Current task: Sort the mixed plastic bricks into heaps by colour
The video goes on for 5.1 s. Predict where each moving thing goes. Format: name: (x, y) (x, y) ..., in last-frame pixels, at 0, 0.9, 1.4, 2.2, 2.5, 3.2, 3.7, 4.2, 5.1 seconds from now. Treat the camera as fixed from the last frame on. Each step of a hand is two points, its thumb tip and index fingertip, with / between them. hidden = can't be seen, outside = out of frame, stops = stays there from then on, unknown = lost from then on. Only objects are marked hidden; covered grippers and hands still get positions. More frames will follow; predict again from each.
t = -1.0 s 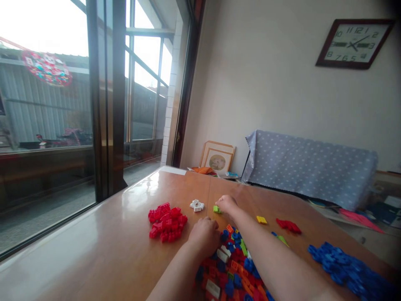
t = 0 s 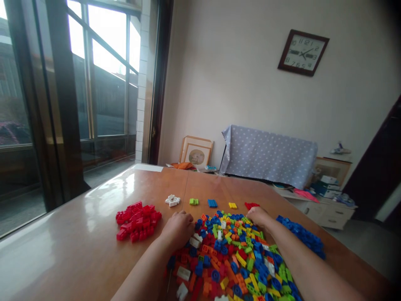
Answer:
right hand: (248, 218)/(249, 220) (229, 204)/(231, 208) (195, 201)/(198, 204) (195, 205)/(192, 202) (194, 205)/(191, 201) (227, 208)/(224, 204) (263, 227)/(266, 230) (262, 230)/(264, 233) (234, 215)/(234, 216)

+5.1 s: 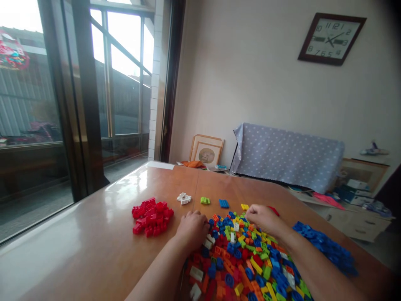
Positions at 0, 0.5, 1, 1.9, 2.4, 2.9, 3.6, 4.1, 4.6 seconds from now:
right hand: (248, 217)/(248, 219) (207, 198)/(210, 198) unknown

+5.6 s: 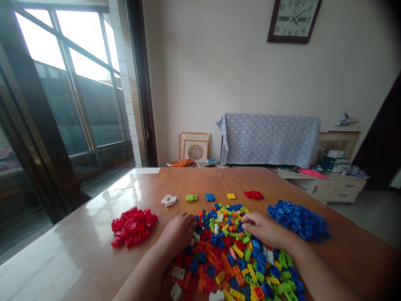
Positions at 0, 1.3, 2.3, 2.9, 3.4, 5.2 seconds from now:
left hand: (196, 221)/(198, 225) (212, 224)/(213, 221) (213, 231)/(215, 223) (211, 223)/(213, 224) (194, 208)/(197, 209) (206, 210)/(208, 211)
right hand: (245, 226)/(245, 228) (247, 236)/(240, 230) (246, 226)/(244, 225) (247, 225)/(246, 226) (247, 226)/(244, 225) (252, 223)/(250, 226)

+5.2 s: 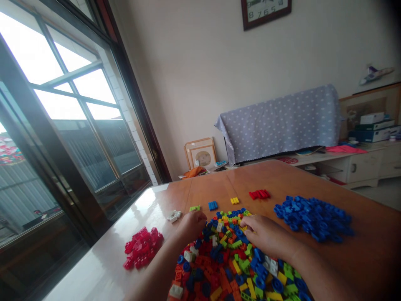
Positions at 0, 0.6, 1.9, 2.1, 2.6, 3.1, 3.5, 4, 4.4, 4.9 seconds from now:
left hand: (204, 222)/(207, 223) (210, 231)/(213, 227) (192, 222)/(196, 220) (192, 222)/(196, 219) (204, 226)/(205, 227) (218, 239)/(214, 237) (210, 224)/(208, 224) (191, 217)/(190, 217) (191, 207)/(191, 206) (198, 203)/(195, 201)

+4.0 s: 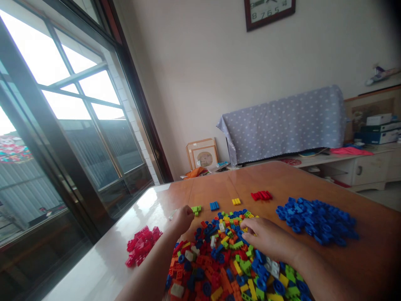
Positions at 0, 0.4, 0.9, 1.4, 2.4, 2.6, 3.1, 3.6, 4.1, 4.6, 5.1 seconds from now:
left hand: (192, 217)/(192, 217) (192, 207)/(192, 206) (199, 203)/(196, 201) (200, 203)/(197, 201) (186, 227)/(189, 225) (176, 232)/(179, 232) (178, 246)/(183, 244) (185, 244)/(191, 239) (185, 242)/(191, 237) (194, 241)/(198, 241) (206, 249)/(211, 250)
right hand: (246, 235)/(246, 235) (246, 235)/(247, 236) (247, 234)/(246, 234) (247, 233)/(245, 233) (245, 229)/(239, 226) (237, 235)/(234, 231) (231, 246)/(222, 239) (235, 237)/(229, 238) (234, 248)/(231, 247) (233, 252)/(224, 251) (231, 253)/(225, 253)

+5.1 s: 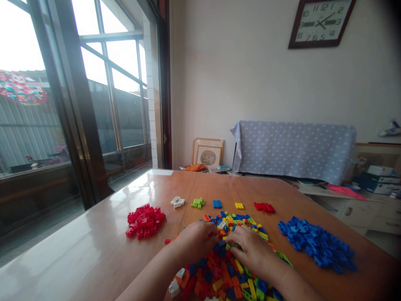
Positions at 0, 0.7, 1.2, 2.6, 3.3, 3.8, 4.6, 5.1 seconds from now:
small lime green brick: (227, 246) (226, 239) (225, 234) (191, 216) (194, 205) hidden hidden (195, 207)
left hand: (216, 239)/(219, 242) (229, 241)/(230, 242) (224, 241)/(223, 235) (188, 218)/(189, 219) (193, 206)/(192, 205) (192, 208)/(190, 206) unknown
right hand: (236, 249)/(229, 248) (230, 238)/(225, 240) (232, 238)/(224, 236) (238, 229)/(234, 232) (243, 224)/(240, 230) stops

